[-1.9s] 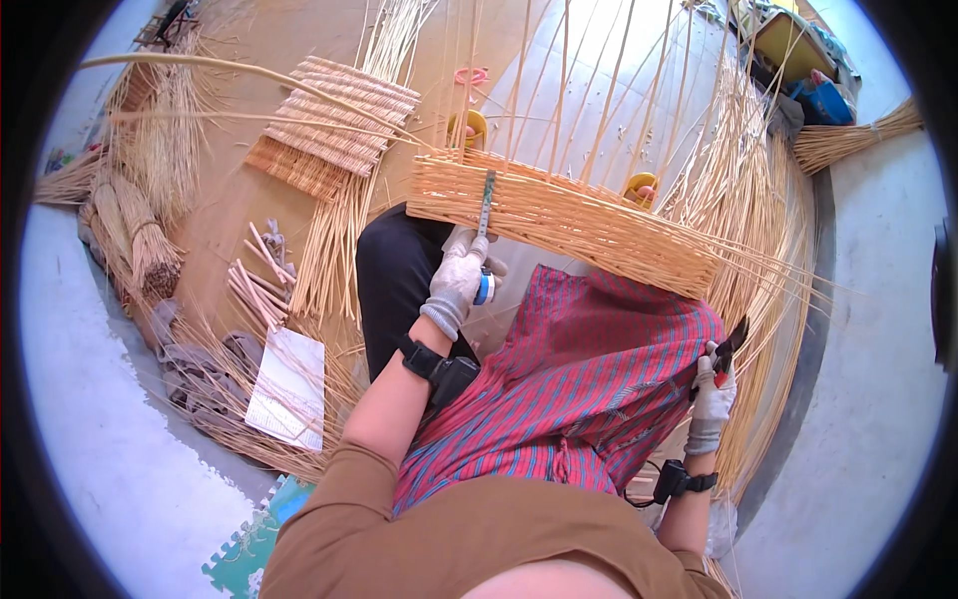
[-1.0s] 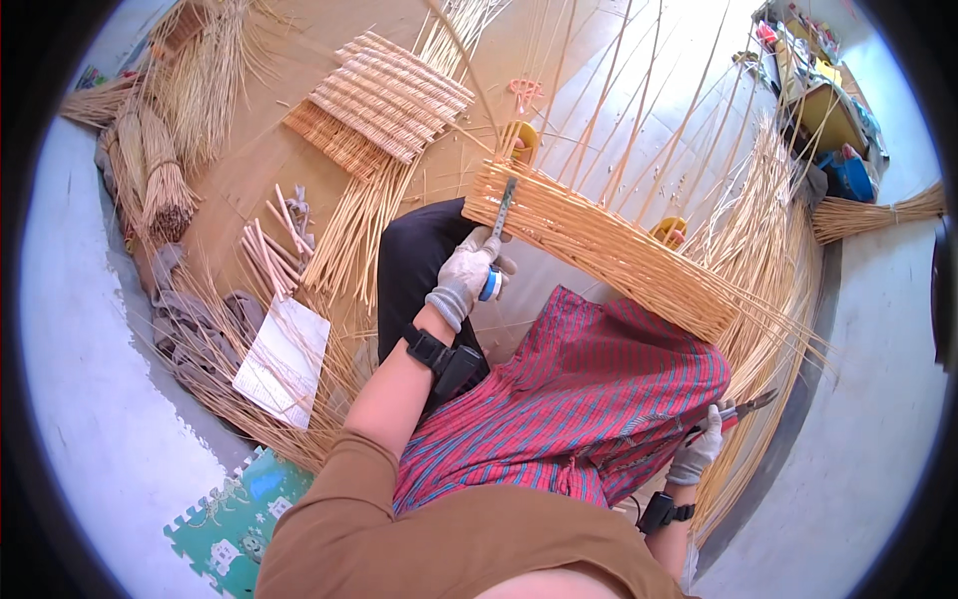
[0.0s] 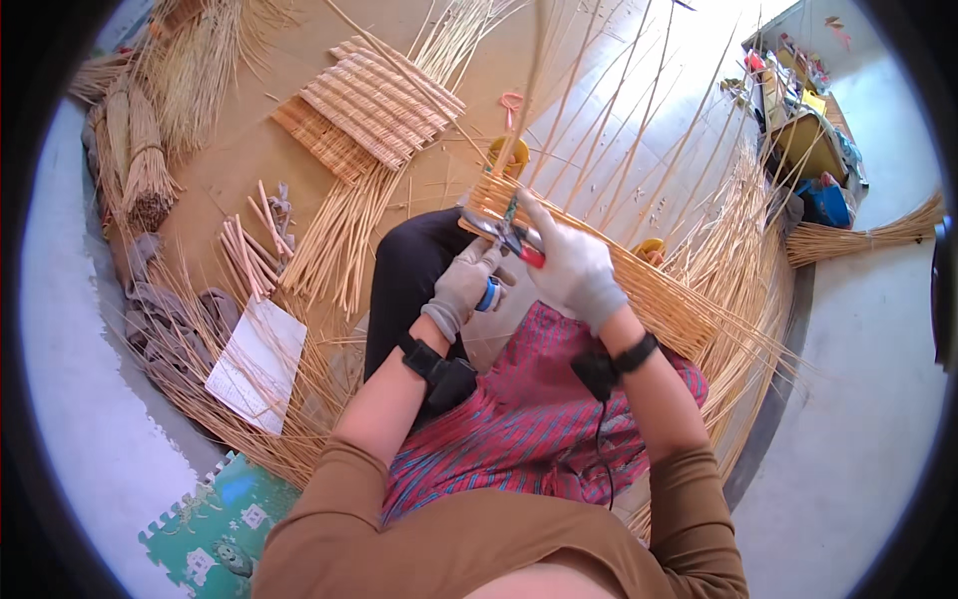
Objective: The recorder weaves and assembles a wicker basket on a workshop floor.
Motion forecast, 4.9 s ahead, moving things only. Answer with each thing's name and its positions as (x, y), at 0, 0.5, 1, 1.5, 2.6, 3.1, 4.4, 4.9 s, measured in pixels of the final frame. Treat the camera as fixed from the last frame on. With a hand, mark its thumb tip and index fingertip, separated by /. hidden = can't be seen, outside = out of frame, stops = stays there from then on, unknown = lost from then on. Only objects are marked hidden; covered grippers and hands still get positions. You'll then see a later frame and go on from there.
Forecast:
rectangular wicker basket: (596, 267) (597, 258) (566, 258) stops
blue tape measure: (489, 295) (490, 301) (479, 187) hidden (486, 264) (442, 218) hidden hidden
red-handled pruning shears: (509, 238) (503, 218) (549, 158) (500, 172) (522, 185) (619, 232) (675, 223) (603, 205)
pair of long willow rods: (479, 75) (479, 75) (393, 67) (394, 94) (466, 186) (372, 127) hidden hidden
left hand: (496, 247)/(508, 250) (495, 252)/(505, 256) (513, 177)/(509, 165) (482, 160)/(481, 159) (490, 211)/(481, 202) (436, 139)/(451, 150) (635, 325)/(662, 291) (663, 298)/(651, 278)
right hand: (528, 256)/(526, 197) (517, 238)/(524, 191) (570, 155)/(570, 139) (524, 166)/(523, 151) (556, 190)/(557, 169) (636, 254)/(652, 223) (692, 248)/(710, 214) (633, 198)/(628, 184)

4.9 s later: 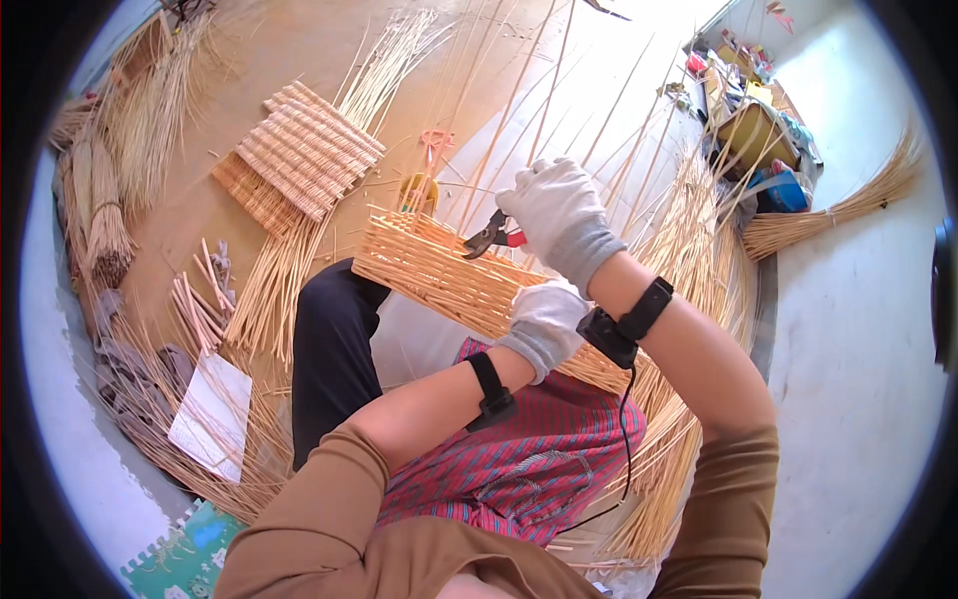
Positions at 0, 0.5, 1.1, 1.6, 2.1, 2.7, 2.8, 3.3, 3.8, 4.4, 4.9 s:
red-handled pruning shears: (497, 237) (558, 254) (519, 253) (552, 267) (551, 276) (587, 300) (612, 306) (601, 306) (675, 348) (656, 355) (657, 362)
bunch of thin willow strands: hidden (670, 356) (674, 305) (630, 350) (635, 329) (653, 357) (657, 382) (701, 312) (641, 432) (695, 380) (679, 400)
left hand: (584, 326)/(571, 306) (604, 366)/(613, 347) (637, 298)/(638, 297) (613, 353)/(609, 342) (617, 338)/(614, 336) (636, 352)/(633, 346) (649, 373)/(650, 366) (637, 363)/(634, 357) (644, 435)/(651, 425) (645, 402)/(654, 371) (654, 405)/(656, 398)
right hand: (529, 225)/(523, 211) (588, 263)/(580, 235) (555, 248)/(551, 227) (582, 277)/(582, 250) (584, 260)/(586, 250) (618, 292)/(619, 276) (638, 317)/(640, 292) (627, 300)/(625, 283) (694, 353)/(699, 335) (678, 366)/(680, 344) (678, 368)/(684, 353)

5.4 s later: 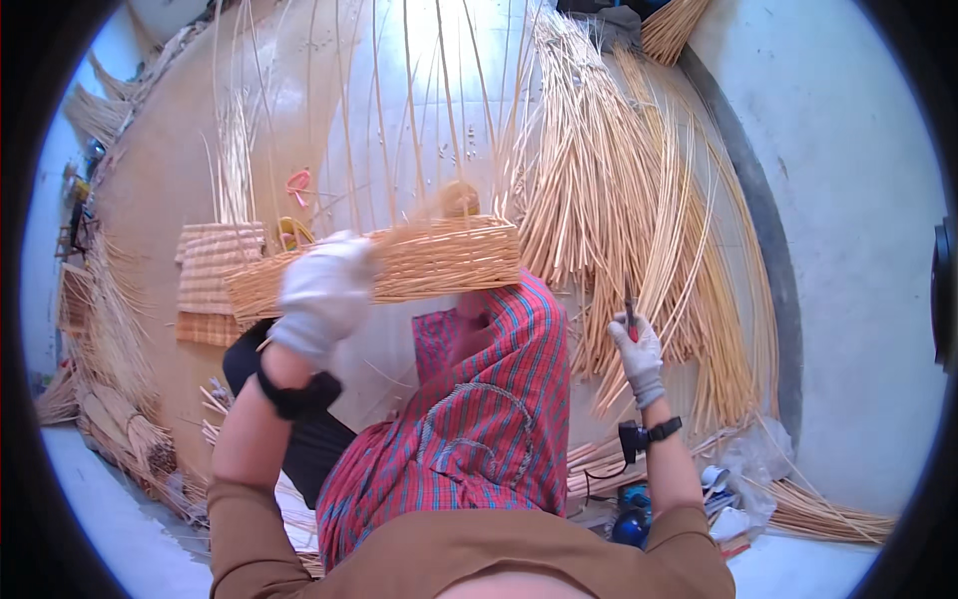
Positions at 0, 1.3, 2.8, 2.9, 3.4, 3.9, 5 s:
blue tape measure: hidden hidden (485, 344) (469, 358) (504, 250) (560, 217) (604, 345)
left hand: (367, 266)/(366, 256) (452, 296)/(460, 245) (467, 346)/(460, 327) (459, 369)/(457, 349) (275, 298)/(283, 308) (226, 283)/(231, 295) (514, 254)/(506, 212)
right hand: (611, 329)/(623, 319) (515, 276)/(503, 236) (451, 379)/(464, 298) (441, 393)/(453, 303) (521, 256)/(531, 248) (556, 220)/(571, 220) (606, 307)/(592, 322)

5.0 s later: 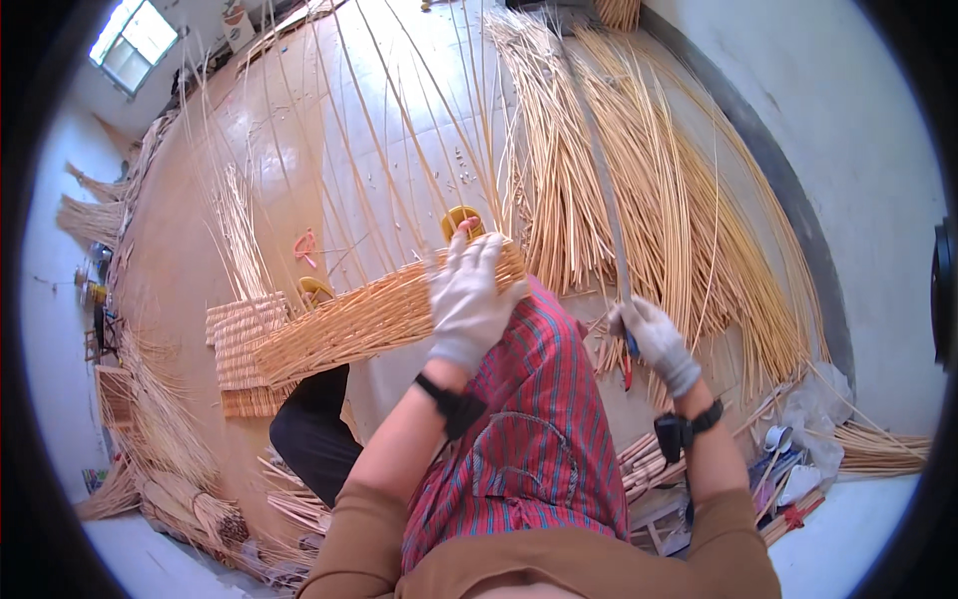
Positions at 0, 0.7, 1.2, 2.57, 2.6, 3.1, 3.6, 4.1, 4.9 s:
rectangular wicker basket: (392, 311) (444, 327) (431, 344) (430, 365) (426, 367) (416, 360) (414, 370) (413, 373) (404, 398)
blue tape measure: (630, 343) (589, 376) (531, 395) (544, 432) (544, 432) (540, 436) hidden hidden (464, 470)
left hand: (517, 277)/(498, 238) (305, 419)/(277, 406) (340, 386)/(326, 373) (445, 424)/(406, 370) (460, 420)/(426, 363) (475, 369)/(473, 312) (430, 417)/(374, 345) (426, 400)/(398, 350) (483, 495)/(447, 415)
right hand: (623, 304)/(614, 321) (601, 338)/(572, 351) (531, 358)/(513, 372) (527, 390)/(522, 411) (529, 392)/(524, 413) (528, 395)/(526, 413) (489, 412)/(492, 363) (447, 372)/(458, 324) (472, 471)/(473, 452)

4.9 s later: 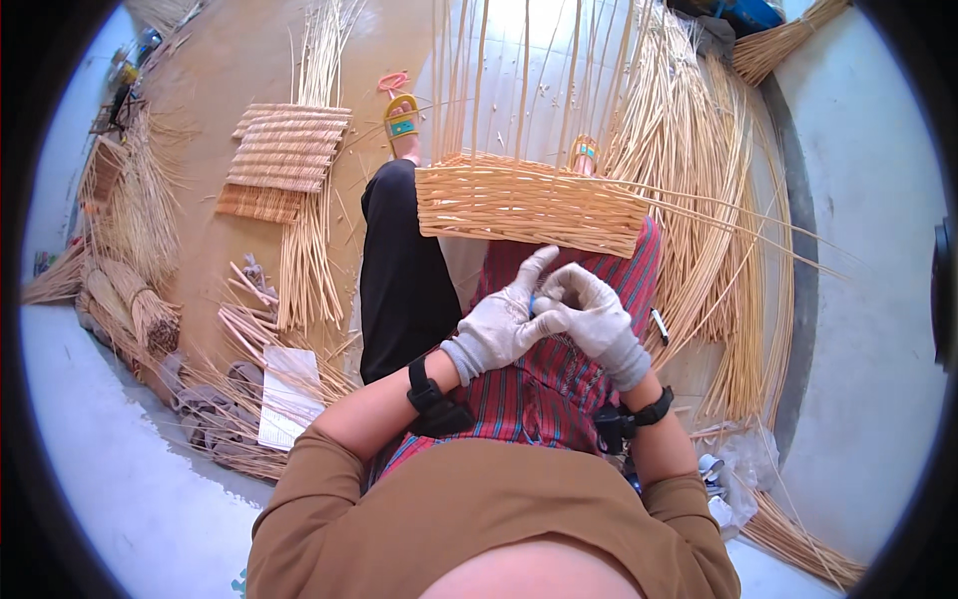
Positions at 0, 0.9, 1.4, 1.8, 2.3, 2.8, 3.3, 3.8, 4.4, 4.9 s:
blue tape measure: (537, 304) (513, 326) (529, 312) (524, 309) (486, 311) (493, 306) (496, 311) hidden hidden hidden
red-handled pruning shears: hidden hidden hidden hidden hidden (646, 340) (622, 356) (566, 175) (512, 171) (547, 174)
small bunch of willow strands: (718, 213) (718, 213) (718, 213) (718, 213) (718, 213) (718, 213) (718, 213) (673, 243) (640, 104) (665, 165)
left hand: (567, 323)/(544, 247) (525, 263)/(542, 294) (530, 248)/(549, 281) (533, 248)/(542, 250) (480, 251)/(498, 267) (489, 246)/(499, 255) (495, 253)/(504, 259) (620, 255)/(622, 235) (618, 226)/(615, 221) (640, 235)/(637, 229)
right hand: (538, 311)/(547, 293) (631, 192)/(633, 187) (643, 193)/(639, 179) (653, 307)/(669, 290) (637, 323)/(645, 316) (657, 337)/(660, 338) (602, 358)/(646, 320) (610, 168)/(603, 139) (545, 143)/(528, 130) (579, 147)/(563, 133)

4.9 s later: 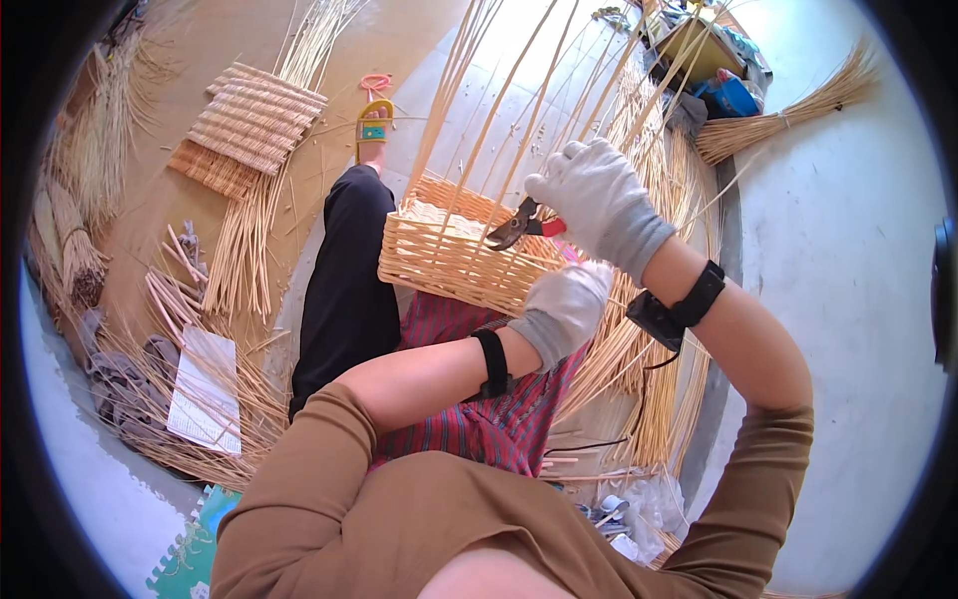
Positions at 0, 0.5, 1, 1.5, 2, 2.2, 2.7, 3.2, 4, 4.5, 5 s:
rectangular wicker basket: (467, 246) (467, 246) (467, 246) (467, 246) (467, 246) (467, 246) (467, 246) (496, 265) (473, 257) (464, 253) (477, 168)
blue tape measure: hidden hidden hidden hidden hidden hidden (214, 415) (252, 419) hidden hidden hidden
red-handled pruning shears: (524, 226) (620, 257) (622, 285) (617, 280) (662, 346) (615, 368) (592, 361) hidden hidden hidden hidden
small bunch of willow strands: (629, 240) (655, 310) (662, 295) (652, 296) (545, 348) (495, 247) (228, 387) hidden hidden hidden hidden
left hand: (591, 295)/(588, 289) (626, 357)/(641, 333) (622, 330)/(624, 312) (623, 322)/(622, 312) (533, 349)/(530, 347) (409, 254)/(397, 253) (191, 393)/(203, 403) (242, 405)/(240, 406) (399, 289)/(418, 220) (397, 292)/(408, 230) (423, 205)/(430, 151)
right hand: (561, 209)/(549, 192) (644, 266)/(652, 240) (648, 289)/(650, 266) (650, 271)/(647, 258) (649, 344)/(654, 340) (600, 373)/(612, 372) (622, 325)/(646, 302) (574, 337)/(616, 299) (533, 326)/(563, 296) (525, 333)/(550, 285) (518, 237)/(531, 200)

